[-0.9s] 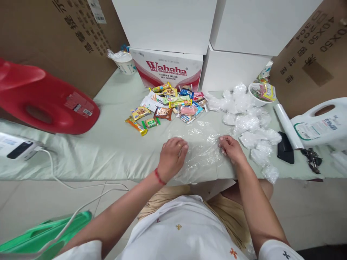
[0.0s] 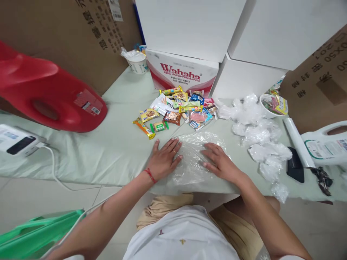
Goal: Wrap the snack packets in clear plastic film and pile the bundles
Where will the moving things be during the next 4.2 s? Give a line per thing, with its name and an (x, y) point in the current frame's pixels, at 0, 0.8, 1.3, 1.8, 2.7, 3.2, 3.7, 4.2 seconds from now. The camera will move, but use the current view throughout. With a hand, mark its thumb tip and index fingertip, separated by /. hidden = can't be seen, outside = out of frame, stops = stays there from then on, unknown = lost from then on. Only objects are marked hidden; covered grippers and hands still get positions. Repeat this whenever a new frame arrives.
clear plastic film sheet: (196, 159) (200, 160) (195, 167) stops
green snack packet: (159, 127) (159, 127) (159, 127) (159, 127) (162, 133) (195, 123) (178, 122) (183, 114)
pink snack packet: (198, 116) (198, 116) (197, 119) (224, 124) (214, 122) stops
right hand: (202, 166)/(198, 154) (178, 206)/(170, 200) (197, 125)/(197, 118) (224, 122)/(225, 123) (163, 137)/(167, 128) (189, 128)/(200, 125) (181, 130)/(185, 125) (182, 118)/(187, 114)

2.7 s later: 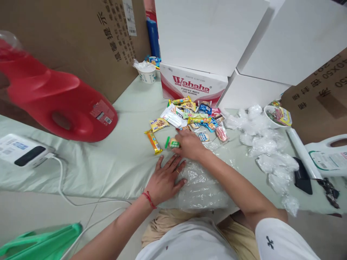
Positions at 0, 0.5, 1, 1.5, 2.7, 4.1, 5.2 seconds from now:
green snack packet: (173, 143) (204, 133) (188, 132) (192, 123) (190, 125) (204, 168) (204, 174)
brown snack packet: (184, 130) hidden hidden hidden (212, 132) (210, 135) (210, 135)
left hand: (185, 180)/(187, 163) (185, 179)/(187, 163) (184, 179)/(186, 163) (184, 179)/(187, 163) (184, 178)/(187, 164) (189, 184)/(195, 168) (184, 179)/(187, 165)
right hand: (175, 147)/(178, 139) (199, 138)/(209, 135) (191, 140)/(194, 135) (192, 128)/(196, 124) (190, 133)/(194, 126) (210, 176)/(207, 166) (207, 181)/(202, 167)

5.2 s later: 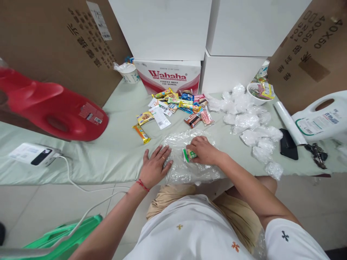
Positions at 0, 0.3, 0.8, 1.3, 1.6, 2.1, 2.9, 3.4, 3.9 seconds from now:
clear plastic film sheet: (192, 159) (192, 159) (192, 159) (192, 159) (192, 155) (191, 147) (190, 145) (187, 152) (185, 154)
left hand: (171, 161)/(173, 149) (171, 161)/(173, 150) (171, 161)/(173, 149) (171, 191)/(179, 187) (175, 184)/(183, 183) (166, 151)/(163, 154) (192, 156)/(199, 148) (188, 158)/(195, 157) (155, 136)/(161, 141)
right hand: (192, 160)/(187, 149) (189, 159)/(187, 147) (190, 159)/(185, 146) (223, 176)/(218, 160) (224, 178)/(217, 174) (213, 141)/(213, 144) (188, 133)/(188, 133) (194, 157)/(186, 152) (193, 161)/(183, 158)

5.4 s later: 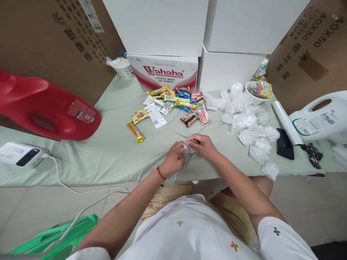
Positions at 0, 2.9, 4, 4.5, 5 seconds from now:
clear plastic film sheet: (188, 147) (264, 73) (254, 82) stops
left hand: (183, 161)/(192, 156) (201, 144)/(207, 144) (203, 132)/(203, 138) (201, 132)/(197, 133) (201, 132)/(198, 130)
right hand: (188, 143)/(187, 144) (264, 67)/(267, 75) (212, 130)/(207, 136) (235, 122)/(233, 129) (201, 136)/(200, 134)

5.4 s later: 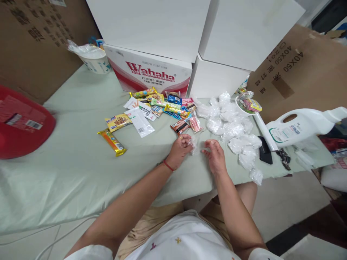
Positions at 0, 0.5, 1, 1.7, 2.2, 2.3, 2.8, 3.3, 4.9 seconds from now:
clear plastic film sheet: (193, 144) (206, 143) (201, 145) (200, 150) (200, 147) (201, 147) (201, 146) (203, 148) (208, 152)
left hand: (197, 147)/(190, 139) (188, 137)/(187, 135) (194, 140)/(190, 144) (202, 152)/(196, 148) (195, 143)/(190, 143) (194, 141)/(189, 141) (201, 151)/(201, 155) (207, 161)/(206, 157) (188, 139)/(183, 131)
right hand: (206, 142)/(204, 143) (223, 142)/(224, 143) (214, 143)/(216, 141) (206, 146)/(203, 145) (213, 147)/(213, 144) (213, 147)/(213, 148) (203, 151)/(205, 146) (207, 153)/(209, 147) (226, 155)/(226, 157)

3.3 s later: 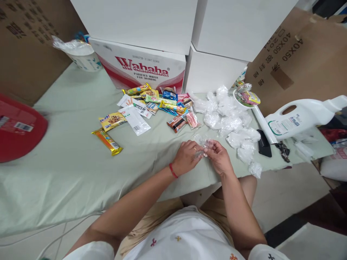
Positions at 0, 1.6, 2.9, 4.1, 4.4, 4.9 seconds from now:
clear plastic film sheet: (201, 144) (207, 148) (199, 155) (190, 167) (172, 163) (185, 161)
left hand: (206, 157)/(204, 153) (184, 136)/(180, 128) (179, 128)/(176, 136) (170, 167)/(165, 168) (140, 164)/(130, 167) (175, 168)/(177, 161)
right hand: (205, 149)/(208, 143) (224, 150)/(224, 152) (229, 144)/(228, 146) (215, 151)/(214, 155) (207, 149)/(208, 154) (205, 148)/(206, 155)

